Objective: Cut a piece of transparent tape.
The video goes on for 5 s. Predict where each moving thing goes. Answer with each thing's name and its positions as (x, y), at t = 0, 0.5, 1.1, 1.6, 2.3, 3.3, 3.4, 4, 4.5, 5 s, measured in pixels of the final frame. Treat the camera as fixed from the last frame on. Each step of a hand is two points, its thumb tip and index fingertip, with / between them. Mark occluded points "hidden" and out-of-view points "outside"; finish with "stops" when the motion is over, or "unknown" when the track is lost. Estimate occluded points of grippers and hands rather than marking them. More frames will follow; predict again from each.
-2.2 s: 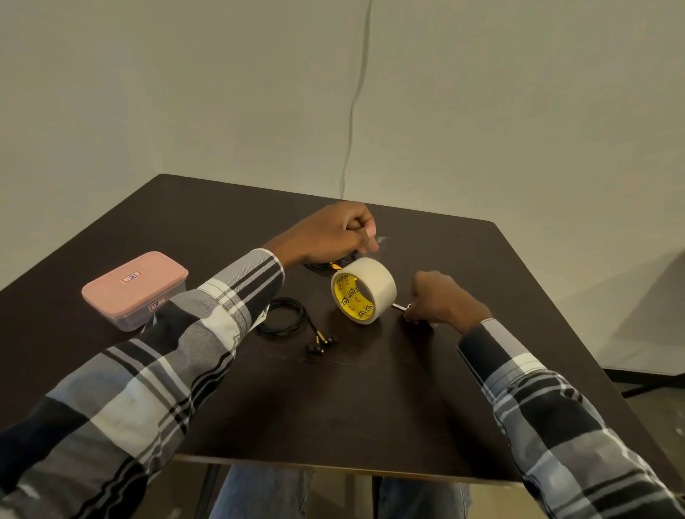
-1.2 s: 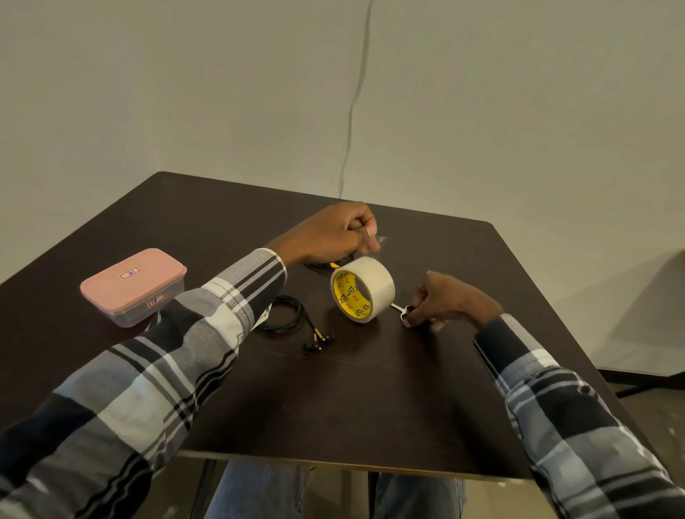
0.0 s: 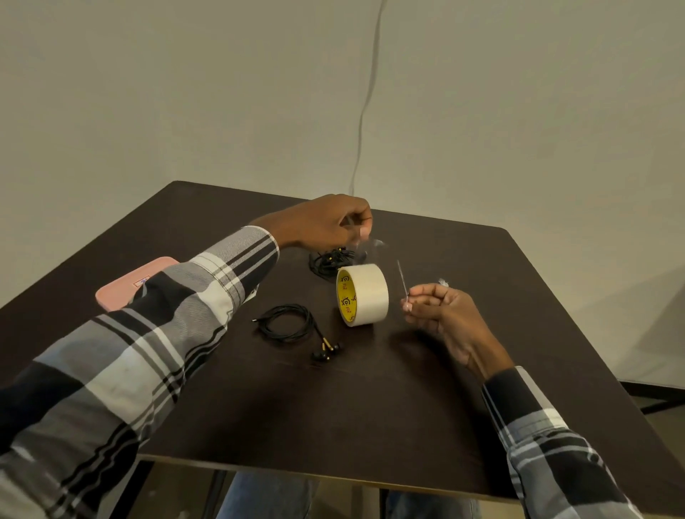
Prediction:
small metal scissors: (405, 287) (403, 286) (400, 278) (402, 275) (397, 271) (396, 265) stops
left hand: (368, 232)/(366, 235) (358, 225)/(357, 230) (370, 248)/(358, 238) (371, 246)/(359, 239) (374, 241)/(360, 232) (379, 237)/(366, 228) (379, 237)/(366, 227) (380, 244)/(367, 233) (379, 241)/(368, 230) (380, 236)/(367, 225)
right hand: (407, 307)/(408, 295) (399, 308)/(410, 291) (396, 303)/(410, 284) (401, 298)/(411, 275) (399, 293)/(409, 273) (399, 287)/(410, 266) (401, 287)/(412, 266) (400, 294)/(403, 265) (401, 290)/(404, 265) (401, 286)/(408, 265)

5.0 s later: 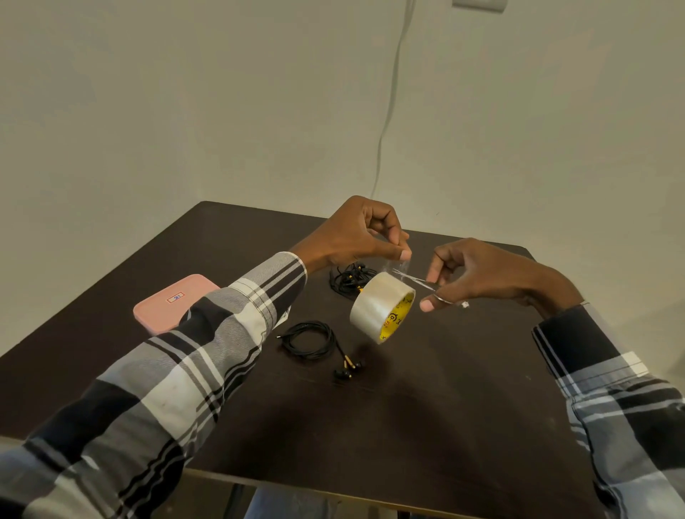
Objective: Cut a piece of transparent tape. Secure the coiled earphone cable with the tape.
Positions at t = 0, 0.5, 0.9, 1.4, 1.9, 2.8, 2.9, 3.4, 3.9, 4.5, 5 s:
roll of transparent tape with yellow core: (382, 307) (389, 310) (389, 311) (414, 341) stops
small metal scissors: (422, 282) (424, 284) (422, 277) (414, 302) (425, 336) (429, 338) stops
piece of transparent tape: (397, 263) (396, 265) (402, 263) (396, 264) (394, 262) (397, 259) (397, 259) (403, 261) (408, 261) (415, 251) (412, 252)
right hand: (424, 305)/(431, 284) (422, 309)/(431, 284) (426, 304)/(431, 280) (417, 329)/(420, 302) (432, 353)/(438, 329) (409, 255)/(413, 252) (403, 258)/(407, 255) (415, 249)/(398, 254) (412, 266)/(405, 249) (426, 249)/(437, 237) (431, 246)/(445, 235)

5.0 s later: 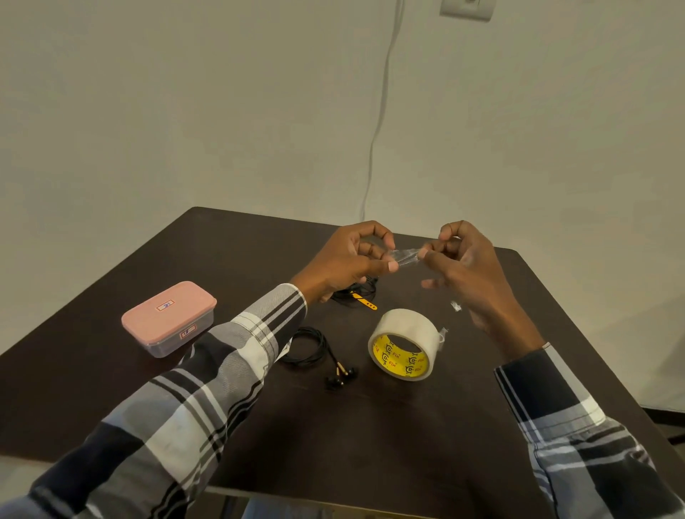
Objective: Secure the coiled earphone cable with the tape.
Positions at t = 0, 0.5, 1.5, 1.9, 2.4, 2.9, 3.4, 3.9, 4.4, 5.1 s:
piece of transparent tape: (404, 257) (401, 254) (351, 243) (341, 250) (333, 257) (312, 304) (304, 307) (317, 280) (325, 279) (334, 265)
coiled black earphones: (310, 351) (310, 351) (310, 351) (310, 351) (310, 351) (310, 346) (310, 348) (310, 316) (315, 309) (319, 300)
left hand: (396, 266)/(391, 250) (389, 263)/(384, 248) (350, 259)/(336, 246) (336, 267)/(323, 251) (306, 273)/(294, 246) (302, 332)/(293, 322) (299, 327)/(292, 320) (306, 291)/(304, 294) (313, 284)/(312, 282) (313, 273)/(315, 274)
right hand: (422, 251)/(435, 240) (427, 245)/(429, 225) (361, 243)/(370, 221) (356, 250)/(362, 230) (347, 248)/(353, 228) (324, 299)/(325, 278) (312, 305)/(319, 284) (321, 286)/(328, 263) (327, 289)/(334, 263) (323, 280)/(338, 241)

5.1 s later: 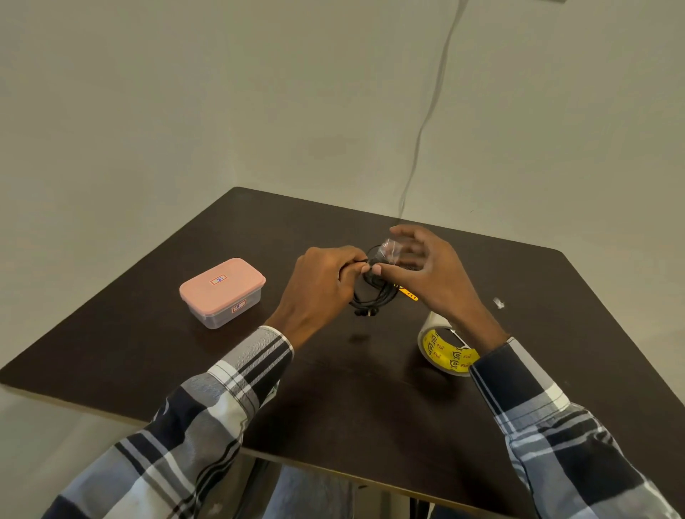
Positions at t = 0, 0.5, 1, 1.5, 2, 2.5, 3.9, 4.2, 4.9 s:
coiled black earphones: (372, 289) (381, 288) (384, 286) (385, 279) (384, 282) (379, 281) (387, 290) (389, 291) (380, 297)
left hand: (363, 261)/(365, 262) (369, 261)/(361, 246) (381, 256)/(367, 250) (376, 252)/(384, 238) (372, 267)/(373, 250) (361, 260)/(361, 251) (377, 265)/(384, 253) (385, 264)/(387, 253) (383, 266)/(381, 263)
right hand: (374, 268)/(389, 231) (384, 259)/(398, 236) (389, 256)/(422, 255) (391, 251)/(391, 244) (384, 264)/(377, 248) (385, 257)/(376, 250) (393, 258)/(395, 255) (391, 256)/(392, 256) (387, 269)/(385, 267)

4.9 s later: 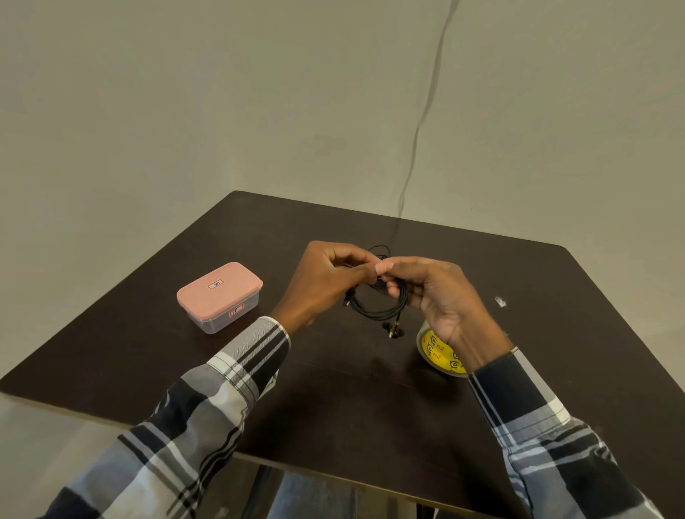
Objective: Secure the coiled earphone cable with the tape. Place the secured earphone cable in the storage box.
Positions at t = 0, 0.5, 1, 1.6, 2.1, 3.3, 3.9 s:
piece of transparent tape: (378, 267) (376, 270) (353, 298) (342, 310) (334, 315) hidden hidden
coiled black earphones: (377, 297) (375, 297) (354, 322) (345, 329) (341, 334) stops
clear plastic storage box: (224, 311) (224, 311) (224, 311) (224, 311) hidden (277, 324) (280, 316)
pink box lid: (219, 290) (219, 290) (219, 290) (219, 290) (219, 290) (271, 305) (289, 261)
left hand: (380, 267)/(379, 263) (369, 268)/(368, 264) (338, 302)/(339, 300) (329, 313)/(328, 316) (260, 265)/(254, 266) (280, 333)/(257, 270) (283, 338)/(250, 269)
right hand: (385, 269)/(383, 267) (383, 271)/(381, 265) (372, 310)/(372, 306) (358, 305)/(365, 314) (299, 266)/(300, 273) (302, 326)/(298, 284) (323, 246)/(317, 248)

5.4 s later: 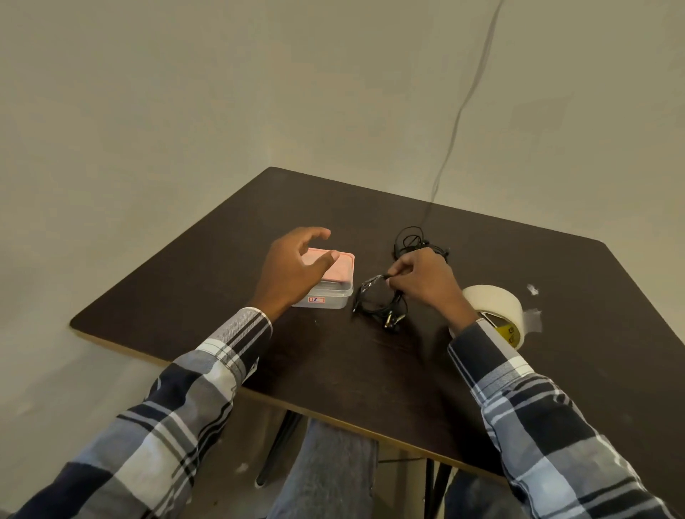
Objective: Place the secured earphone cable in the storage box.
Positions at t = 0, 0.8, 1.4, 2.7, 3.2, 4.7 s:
piece of transparent tape: (374, 279) (321, 210) (327, 249) hidden hidden hidden
coiled black earphones: (380, 301) (324, 237) (324, 271) (315, 285) (315, 288) (324, 293)
pink box lid: (327, 264) (327, 264) (327, 264) (327, 264) (327, 264) (325, 241)
left hand: (335, 250)/(327, 231) (312, 229)/(314, 223) (314, 256)/(309, 251) (293, 235)/(293, 250) (314, 271)/(315, 265) (288, 227)/(290, 227)
right hand: (391, 282)/(389, 279) (335, 215)/(337, 208) (341, 259)/(348, 258) (355, 252)/(357, 255) (324, 269)/(328, 268) (353, 253)/(349, 244)

